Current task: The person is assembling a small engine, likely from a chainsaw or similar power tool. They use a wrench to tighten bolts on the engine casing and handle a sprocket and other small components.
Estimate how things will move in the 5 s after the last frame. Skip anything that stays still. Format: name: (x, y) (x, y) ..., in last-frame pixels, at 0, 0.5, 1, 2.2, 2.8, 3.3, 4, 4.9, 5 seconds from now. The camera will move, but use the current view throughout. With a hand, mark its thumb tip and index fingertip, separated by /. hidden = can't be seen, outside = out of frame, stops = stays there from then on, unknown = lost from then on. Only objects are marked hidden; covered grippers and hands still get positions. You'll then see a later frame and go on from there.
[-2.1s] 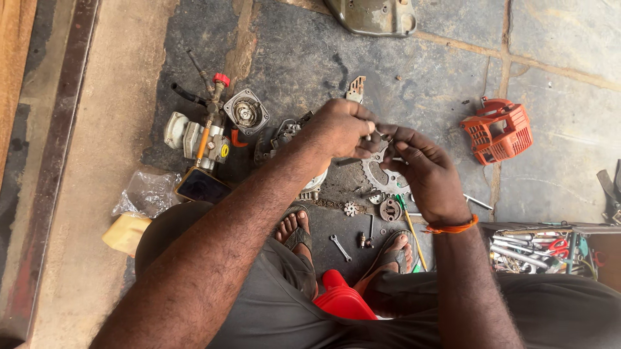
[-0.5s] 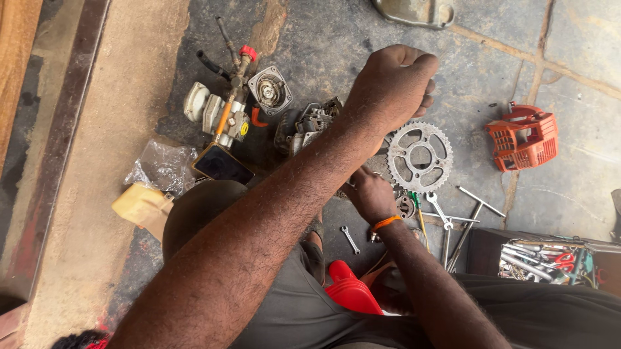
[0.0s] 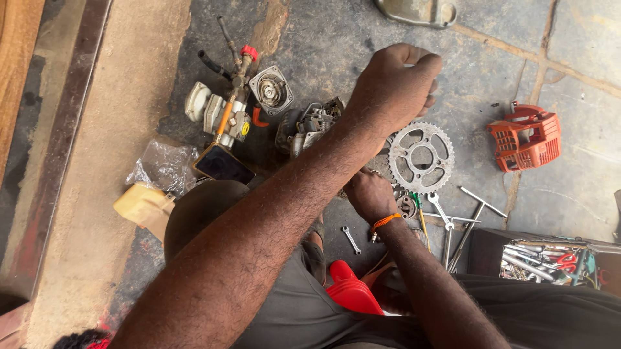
small grey engine block: (312, 141) (312, 139) (313, 138) (329, 163) (335, 165) (433, 159) (472, 167) (485, 161) (480, 159)
small metal bolts: hidden hidden hidden hidden hidden (397, 56) (476, 151) hidden hidden
left hand: (437, 64)/(432, 70) (437, 62)/(431, 67) (441, 60)/(434, 66) (330, 101)/(313, 127) (335, 77)/(317, 104) (419, 60)/(416, 49) (497, 135)/(497, 119) (430, 179)/(430, 171) (425, 182)/(425, 172)
right hand: (341, 183)/(350, 177) (339, 178)/(348, 171) (341, 181)/(347, 174) (334, 153)/(344, 158) (338, 162)/(339, 169) (458, 167)/(445, 161) (485, 168)/(474, 168) (573, 174)/(563, 153) (561, 173)/(555, 149)

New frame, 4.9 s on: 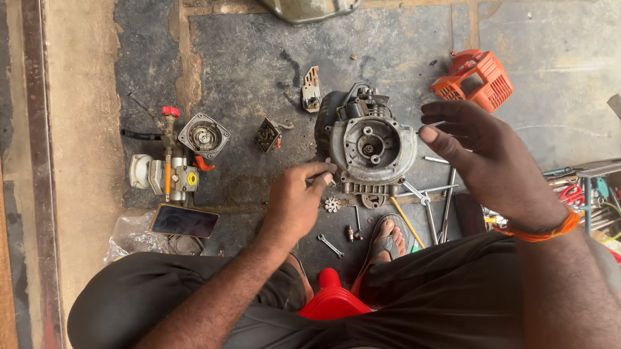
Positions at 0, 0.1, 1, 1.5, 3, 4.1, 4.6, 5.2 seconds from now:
small grey engine block: (367, 143) (366, 143) (367, 143) (365, 145) (365, 143) (376, 140) (375, 140) (384, 143)
left hand: (333, 176)/(333, 167) (333, 179)/(332, 169) (346, 187)/(333, 180) (345, 182)/(335, 177) (347, 177)/(336, 177) (307, 148)/(325, 149) (315, 167)/(327, 151) (310, 170)/(310, 168)
right hand: (427, 136)/(427, 112) (414, 139)/(416, 111) (398, 157)/(406, 124) (390, 168)/(401, 133) (388, 171)/(400, 132) (401, 161)/(412, 127) (392, 171)/(390, 141) (443, 151)/(456, 112)

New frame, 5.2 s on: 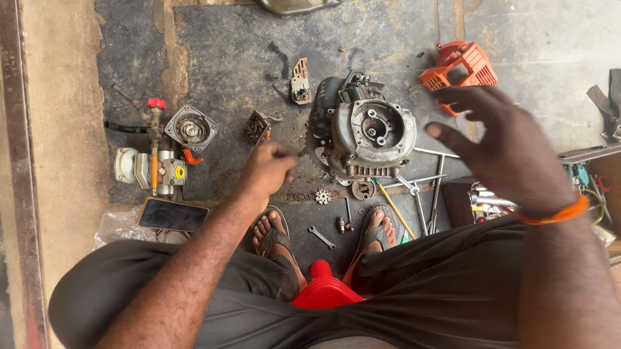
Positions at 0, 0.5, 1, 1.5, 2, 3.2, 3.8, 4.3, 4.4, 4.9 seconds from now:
L-shaped hex key: (348, 209) (348, 209) (348, 209) (348, 209) hidden (420, 154) (408, 157) stops
left hand: (298, 160)/(298, 158) (291, 173)/(287, 177) (297, 162)/(292, 156) (351, 91)/(329, 58) (344, 68)/(310, 55) (418, 157)/(395, 121) (376, 164)/(354, 125) (381, 176)/(369, 137) (380, 178)/(370, 139) (380, 183)/(370, 146)
right hand: (428, 133)/(440, 95) (474, 147)/(490, 108) (486, 159)/(499, 133) (367, 215)/(370, 202) (347, 192)/(345, 189) (436, 160)/(433, 151) (424, 161)/(422, 153) stops

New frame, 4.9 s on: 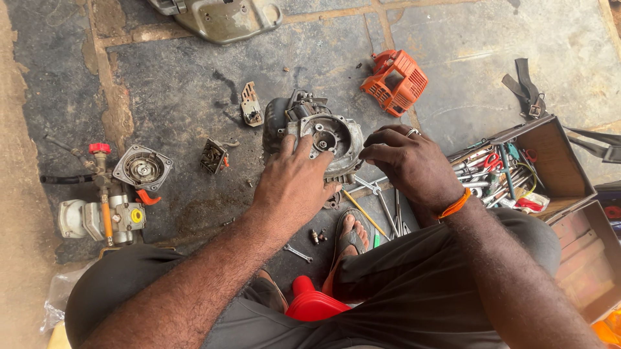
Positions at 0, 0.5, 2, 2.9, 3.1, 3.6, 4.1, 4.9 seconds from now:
L-shaped hex key: (358, 165) (359, 164) (369, 165) hidden hidden (369, 156) stops
left hand: (337, 190)/(322, 157) (338, 191)/(324, 156) (318, 180)/(306, 123) (310, 175)/(304, 123) (309, 173)/(305, 124) (322, 179)/(306, 125) (320, 178)/(307, 123) (315, 176)/(307, 121)
right hand: (371, 163)/(365, 156) (376, 167)/(367, 158) (385, 190)/(388, 175) (324, 162)/(330, 141) (334, 134)/(341, 120) (370, 130)/(379, 130) (388, 179)/(407, 183) (326, 161)/(332, 135)

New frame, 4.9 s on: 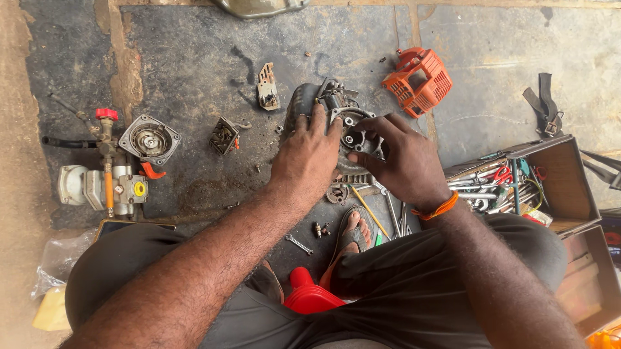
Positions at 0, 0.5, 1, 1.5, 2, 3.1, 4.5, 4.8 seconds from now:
right hand: (351, 160)/(361, 133) (381, 129)/(390, 124) (404, 203)/(420, 197) (372, 133)/(386, 124) (410, 159)/(425, 171) (367, 142)/(390, 128) (355, 164)/(369, 151) (374, 140)/(389, 130)

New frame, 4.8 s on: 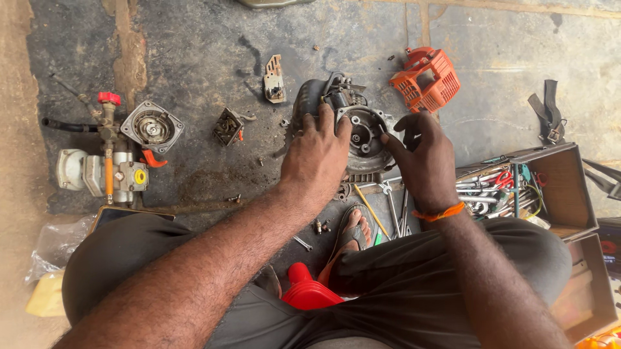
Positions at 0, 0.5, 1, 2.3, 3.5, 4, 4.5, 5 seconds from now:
L-shaped hex key: hidden (399, 166) (375, 168) (399, 161) (397, 162) (391, 168) (395, 166) (399, 164)
left hand: (333, 161)/(337, 113) (344, 175)/(335, 116) (340, 176)/(337, 115) (345, 179)/(339, 114) (345, 176)/(339, 113) (339, 166)/(335, 114) (342, 175)/(339, 113) (339, 162)/(334, 115)
right hand: (383, 139)/(399, 129) (424, 171)/(427, 166) (369, 173)/(378, 167) (405, 147)/(413, 143) (400, 147)/(412, 133) (396, 200)/(399, 174) (374, 152)/(394, 147) (413, 160)/(426, 149)

